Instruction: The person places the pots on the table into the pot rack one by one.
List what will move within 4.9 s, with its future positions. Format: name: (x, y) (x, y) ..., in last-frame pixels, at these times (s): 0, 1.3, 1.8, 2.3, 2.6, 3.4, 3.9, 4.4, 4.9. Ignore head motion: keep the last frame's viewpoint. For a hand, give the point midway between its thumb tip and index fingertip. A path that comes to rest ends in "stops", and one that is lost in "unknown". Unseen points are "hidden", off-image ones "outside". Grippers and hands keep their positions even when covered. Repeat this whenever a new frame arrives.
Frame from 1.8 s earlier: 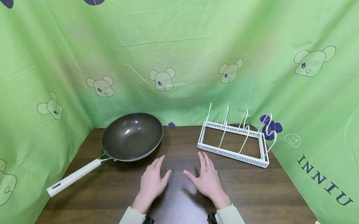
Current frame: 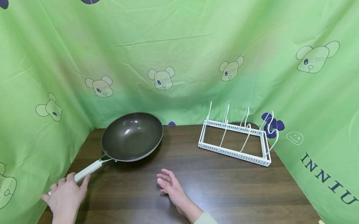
white wok with dark interior: (132, 137) (121, 138) (120, 139) (119, 138) (119, 139) (120, 139) (121, 139) (121, 132) (124, 127)
left hand: (91, 174) (140, 188) (145, 184) (146, 184) (147, 185) (147, 186) (146, 189) (146, 188) (149, 185)
right hand: (169, 174) (157, 166) (142, 166) (134, 166) (134, 169) (133, 171) (133, 172) (133, 170) (137, 167)

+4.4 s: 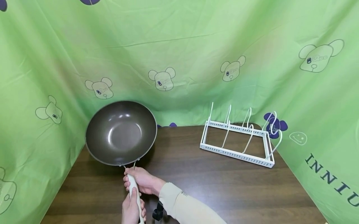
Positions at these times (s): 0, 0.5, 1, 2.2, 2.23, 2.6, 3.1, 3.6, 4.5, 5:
white wok with dark interior: (121, 134) (124, 129) (133, 120) (154, 103) (154, 103) (158, 103) (167, 100) (178, 93) (195, 85) (208, 81)
left hand: (147, 191) (150, 188) (157, 181) (171, 169) (172, 169) (175, 169) (180, 169) (185, 164) (195, 162) (198, 161)
right hand: (134, 173) (137, 169) (145, 160) (161, 149) (161, 149) (164, 149) (171, 148) (178, 142) (189, 138) (194, 136)

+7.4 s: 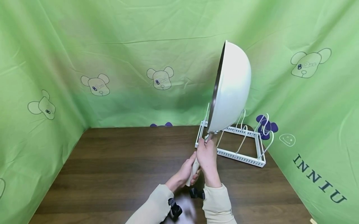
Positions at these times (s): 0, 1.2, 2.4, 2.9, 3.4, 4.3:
white wok with dark interior: (229, 88) (219, 98) (212, 110) (212, 113) stops
left hand: (207, 162) (204, 166) (203, 167) (203, 169) (204, 169) (201, 157)
right hand: (212, 139) (210, 142) (206, 146) (206, 149) (206, 151) (212, 148)

